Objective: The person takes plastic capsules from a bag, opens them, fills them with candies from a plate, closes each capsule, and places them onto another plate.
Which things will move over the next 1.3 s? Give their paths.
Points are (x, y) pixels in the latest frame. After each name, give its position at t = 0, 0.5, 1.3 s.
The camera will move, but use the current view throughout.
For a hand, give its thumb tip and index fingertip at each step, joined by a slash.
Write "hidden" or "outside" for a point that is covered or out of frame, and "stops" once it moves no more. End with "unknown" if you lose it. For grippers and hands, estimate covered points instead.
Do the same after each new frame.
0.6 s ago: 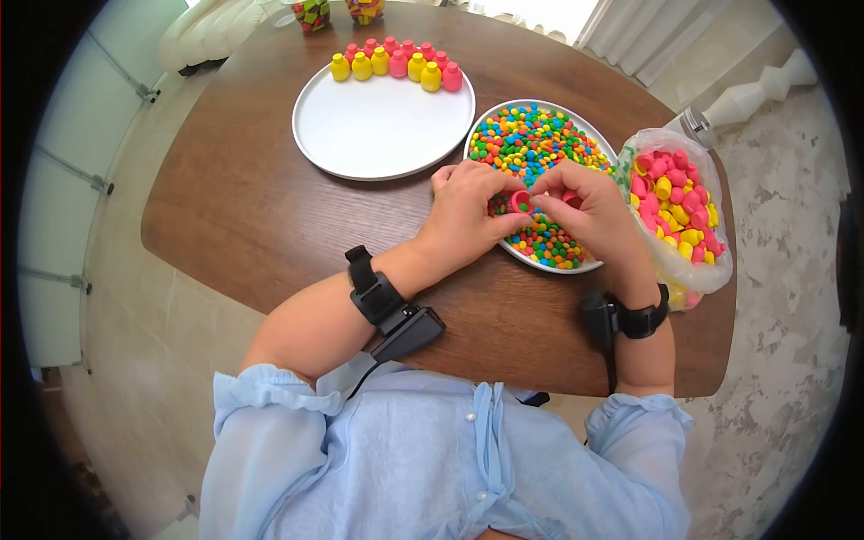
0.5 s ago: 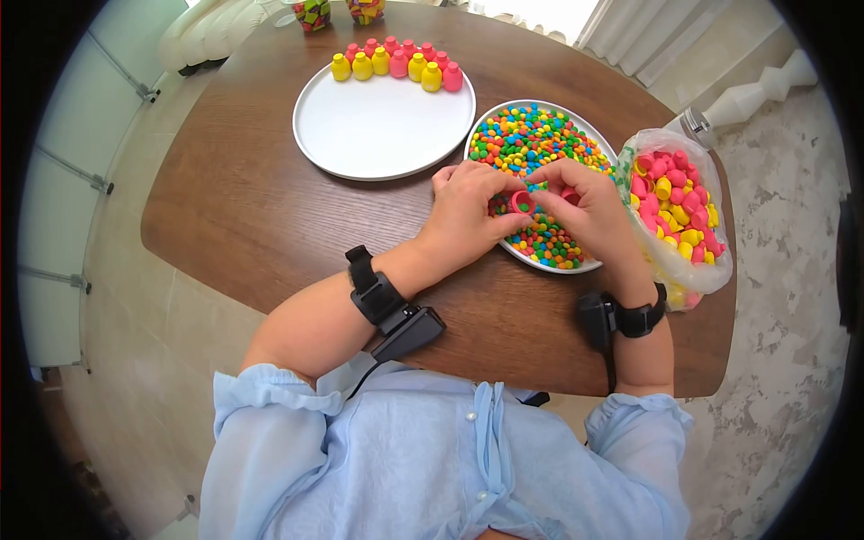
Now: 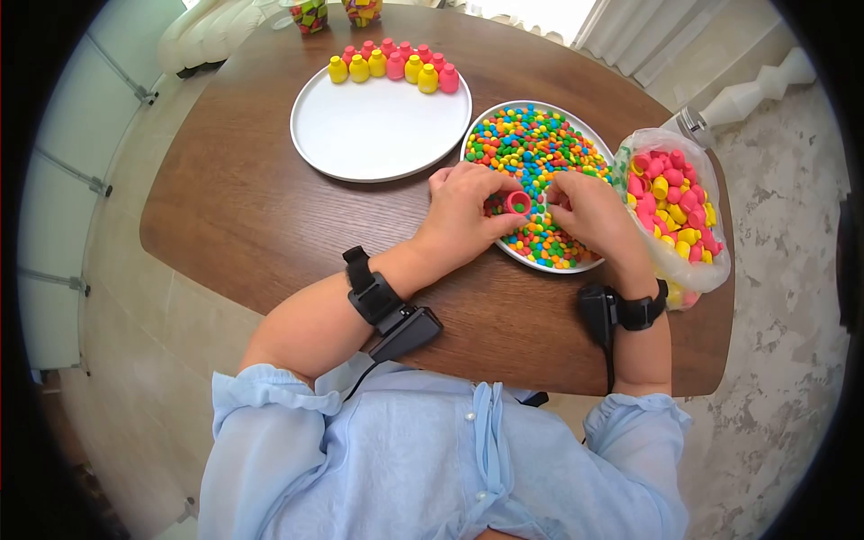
right hand: (555, 205)/(557, 199) (541, 193)/(547, 184) (538, 207)/(541, 192)

